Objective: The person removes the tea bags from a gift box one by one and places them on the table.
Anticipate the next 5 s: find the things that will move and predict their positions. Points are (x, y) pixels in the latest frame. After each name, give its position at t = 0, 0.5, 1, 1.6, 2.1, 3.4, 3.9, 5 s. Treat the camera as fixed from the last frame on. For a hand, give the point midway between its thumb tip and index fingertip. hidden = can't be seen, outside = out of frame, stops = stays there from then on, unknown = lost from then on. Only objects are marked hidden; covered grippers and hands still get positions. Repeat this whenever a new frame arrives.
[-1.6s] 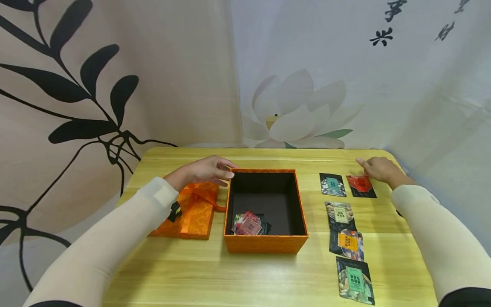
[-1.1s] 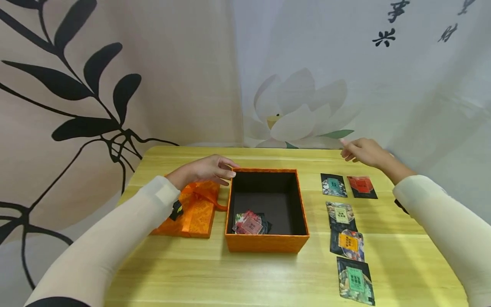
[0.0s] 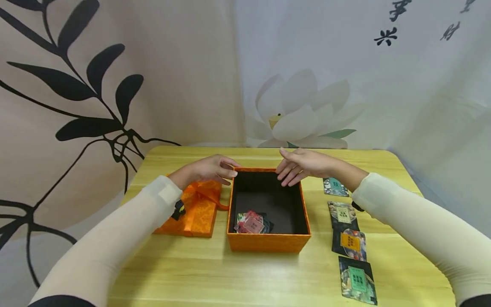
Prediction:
pink and black tea bag: (253, 223) (253, 223) (253, 223) (250, 222) (248, 222) (293, 180) (350, 177) (376, 213)
right hand: (274, 162) (254, 179) (246, 199) (245, 203) (248, 213) (290, 167) (351, 169) (378, 206)

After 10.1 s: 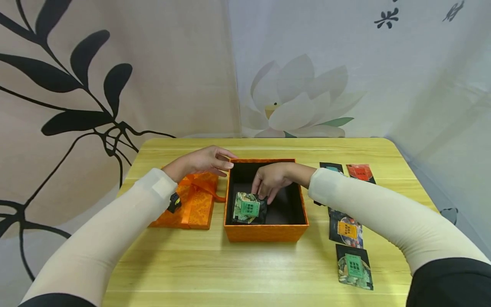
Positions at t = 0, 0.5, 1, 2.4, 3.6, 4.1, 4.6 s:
green and black tea bag: (250, 208) (250, 199) (257, 191) (393, 229) (383, 244) stops
right hand: (251, 196) (252, 187) (261, 177) (385, 214) (382, 217) (353, 193) (305, 172)

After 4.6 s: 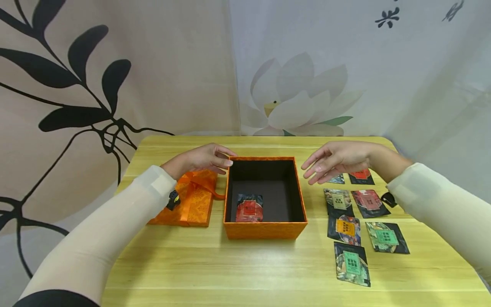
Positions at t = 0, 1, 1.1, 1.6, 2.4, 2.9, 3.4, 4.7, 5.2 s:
red and black tea bag: (249, 209) (249, 209) (249, 209) (248, 211) (246, 214) (261, 198) (333, 183) hidden hidden
right hand: (304, 171) (243, 189) (244, 189) (247, 195) (249, 209) (263, 189) (341, 173) unknown

